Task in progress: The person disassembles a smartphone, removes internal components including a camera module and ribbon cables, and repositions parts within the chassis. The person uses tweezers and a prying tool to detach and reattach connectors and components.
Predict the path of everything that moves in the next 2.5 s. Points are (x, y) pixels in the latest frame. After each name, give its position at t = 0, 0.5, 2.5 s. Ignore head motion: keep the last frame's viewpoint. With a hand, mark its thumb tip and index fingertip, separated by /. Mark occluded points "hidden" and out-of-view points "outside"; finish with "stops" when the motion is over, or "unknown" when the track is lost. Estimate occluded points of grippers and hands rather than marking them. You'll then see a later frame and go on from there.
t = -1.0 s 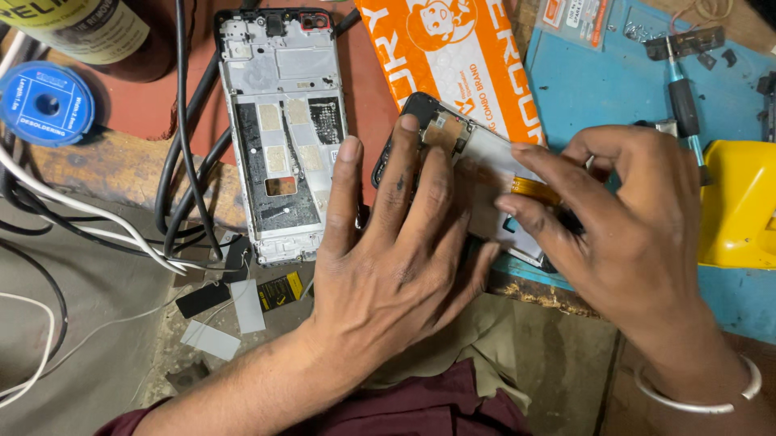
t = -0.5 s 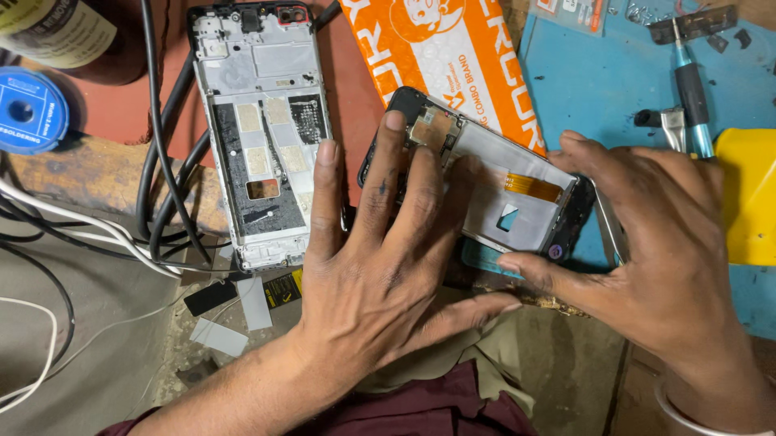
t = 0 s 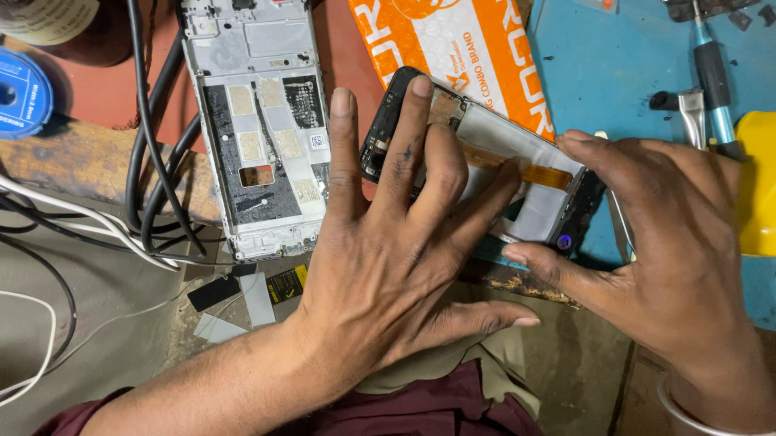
opened smartphone with orange ribbon cable: (483, 163) (471, 162) (457, 156)
left hand: (533, 325)/(508, 159) (540, 337)/(453, 201) (693, 283)/outside
right hand: (515, 263)/(579, 144) (522, 246)/(563, 166) unknown

